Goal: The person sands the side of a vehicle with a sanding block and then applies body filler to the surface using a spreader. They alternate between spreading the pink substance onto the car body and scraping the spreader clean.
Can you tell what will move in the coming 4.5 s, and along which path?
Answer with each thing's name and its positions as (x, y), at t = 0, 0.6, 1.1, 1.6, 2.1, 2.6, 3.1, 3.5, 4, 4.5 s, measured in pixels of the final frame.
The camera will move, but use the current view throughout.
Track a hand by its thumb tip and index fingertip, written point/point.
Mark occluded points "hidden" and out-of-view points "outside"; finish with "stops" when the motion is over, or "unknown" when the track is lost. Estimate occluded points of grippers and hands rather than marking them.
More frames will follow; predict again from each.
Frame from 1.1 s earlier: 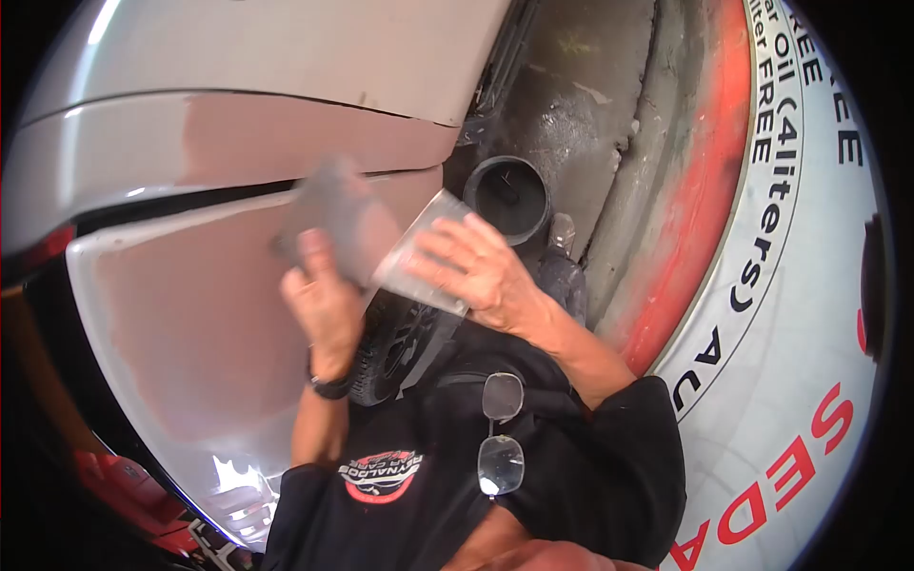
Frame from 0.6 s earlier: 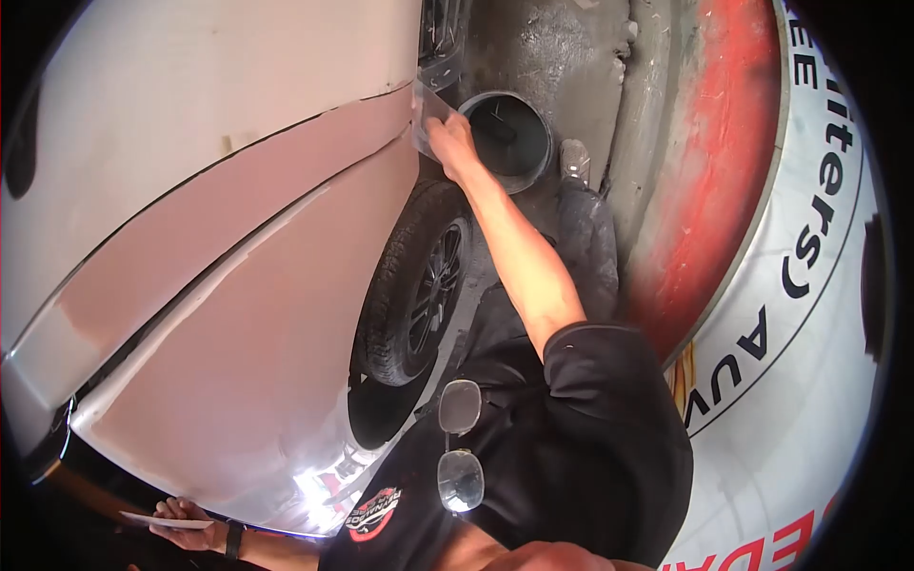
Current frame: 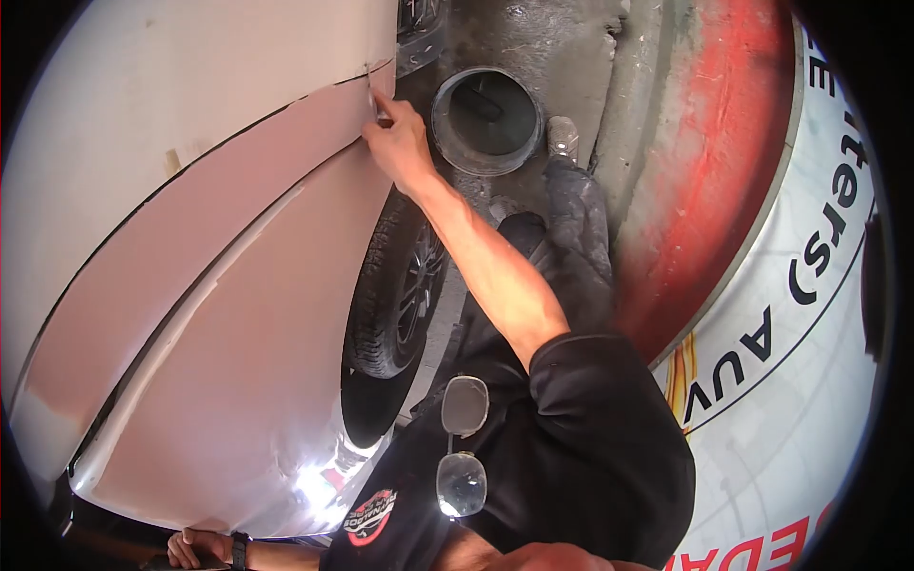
metal filler spreader: (373, 97) (371, 90) (375, 78) (376, 87) (401, 124) (409, 85) (396, 101) (375, 111) (335, 126) (299, 149)
left hand: (176, 556)/(176, 560) (171, 552)/(176, 560) (171, 548)/(175, 556) (173, 553)/(177, 561) (173, 551)/(177, 558) (159, 527)/(162, 534) (167, 522)/(170, 528) (179, 529)/(183, 535) (184, 530)/(187, 535) (187, 535)/(189, 538)
right hand: (374, 121)/(373, 93) (366, 117)/(371, 82) (367, 102)/(377, 70) (375, 113)/(380, 72) (402, 133)/(394, 112) (411, 83)/(405, 76) (390, 97)/(384, 84) (367, 117)/(362, 93) (322, 146)/(341, 99) (286, 176)/(306, 118)

